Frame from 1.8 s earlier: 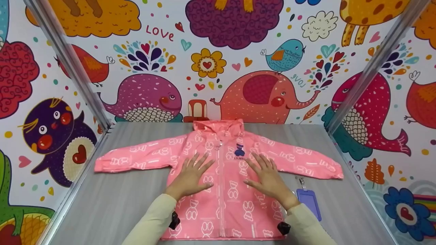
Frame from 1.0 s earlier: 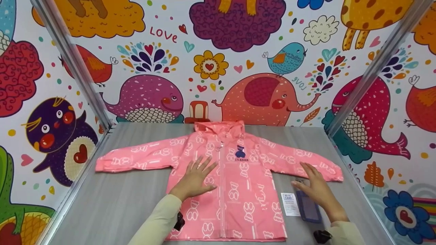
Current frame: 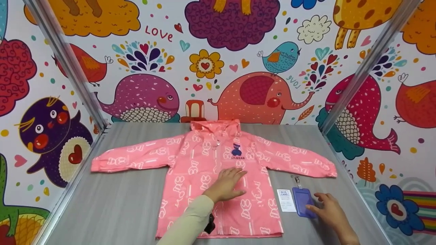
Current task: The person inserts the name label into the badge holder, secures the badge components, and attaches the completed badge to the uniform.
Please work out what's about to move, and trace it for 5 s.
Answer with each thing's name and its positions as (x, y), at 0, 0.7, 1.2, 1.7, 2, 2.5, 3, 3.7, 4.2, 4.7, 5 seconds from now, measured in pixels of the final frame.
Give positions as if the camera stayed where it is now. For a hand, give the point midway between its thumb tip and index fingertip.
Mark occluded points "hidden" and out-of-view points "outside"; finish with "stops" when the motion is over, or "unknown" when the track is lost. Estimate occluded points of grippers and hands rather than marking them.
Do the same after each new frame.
blue badge holder frame: (304, 202) (304, 202) (304, 200) (305, 200) (306, 200) (304, 200) (302, 195) (269, 183) (247, 184) (235, 185) (232, 186)
metal badge clip: (297, 180) (297, 180) (297, 180) (297, 179) (296, 179) (296, 179) (293, 176) (258, 163) (238, 163) (228, 162) (230, 161)
left hand: (245, 184) (272, 188) (289, 193) (289, 195) (288, 196) (287, 195) (281, 187) (256, 176) (236, 177) (225, 177) (225, 177)
right hand: (309, 203) (310, 216) (309, 218) (310, 216) (314, 214) (319, 214) (316, 209) (281, 194) (258, 194) (246, 175) (232, 157)

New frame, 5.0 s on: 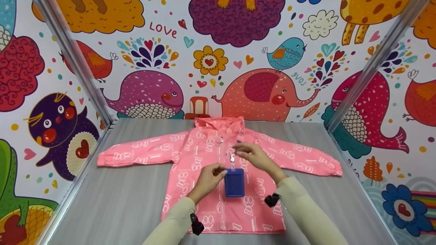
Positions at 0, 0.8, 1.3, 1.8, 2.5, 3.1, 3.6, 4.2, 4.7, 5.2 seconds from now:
blue badge holder frame: (234, 182) (227, 178) (224, 178) (224, 177) (222, 175) (223, 174) (223, 174) (223, 175) (224, 172) (226, 172)
metal badge clip: (232, 158) (226, 154) (225, 155) (224, 154) (223, 152) (224, 151) (223, 152) (224, 151) stops
left hand: (228, 173) (221, 169) (219, 169) (219, 168) (221, 163) (225, 162) (224, 163) stops
right hand: (234, 153) (222, 157) (222, 158) (222, 158) (222, 154) (221, 154) (221, 156) (221, 154) (224, 154) (225, 154)

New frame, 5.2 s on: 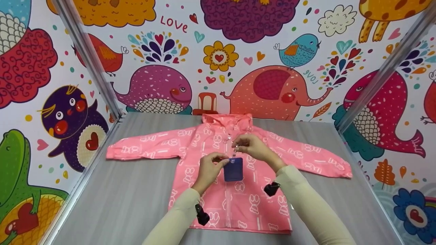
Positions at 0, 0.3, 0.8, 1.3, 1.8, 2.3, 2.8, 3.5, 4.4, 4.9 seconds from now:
blue badge holder frame: (234, 169) (232, 170) (230, 173) (230, 172) (231, 176) (227, 173) stops
metal badge clip: (234, 146) (235, 146) (234, 146) (235, 145) (235, 146) (241, 150) (258, 155) (259, 165) (257, 168) (257, 168)
left hand: (229, 161) (227, 161) (227, 162) (227, 162) (229, 163) (225, 162) (221, 163) (221, 164) stops
right hand: (233, 151) (233, 151) (233, 152) (233, 151) (232, 150) (240, 151) (255, 158) (259, 167) (253, 163) (237, 164)

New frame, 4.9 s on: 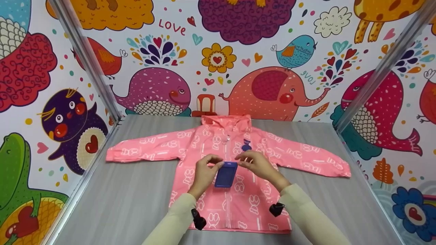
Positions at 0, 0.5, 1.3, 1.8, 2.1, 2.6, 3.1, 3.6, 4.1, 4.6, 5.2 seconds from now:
left hand: (223, 163) (221, 166) (222, 173) (226, 176) (224, 176) (225, 177) (226, 179) (222, 178) (221, 177) stops
right hand: (237, 165) (236, 165) (241, 162) (243, 163) (241, 168) (239, 175) stops

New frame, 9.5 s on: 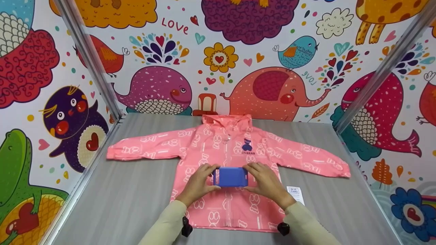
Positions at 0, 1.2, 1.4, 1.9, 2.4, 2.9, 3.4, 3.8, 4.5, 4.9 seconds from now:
blue badge back plate: (234, 177) (246, 175) (248, 174) (251, 177) (252, 180) stops
right hand: (243, 180) (255, 177) (257, 177) (260, 180) (261, 182) (261, 183) (262, 181) (273, 179) (294, 193) (295, 196)

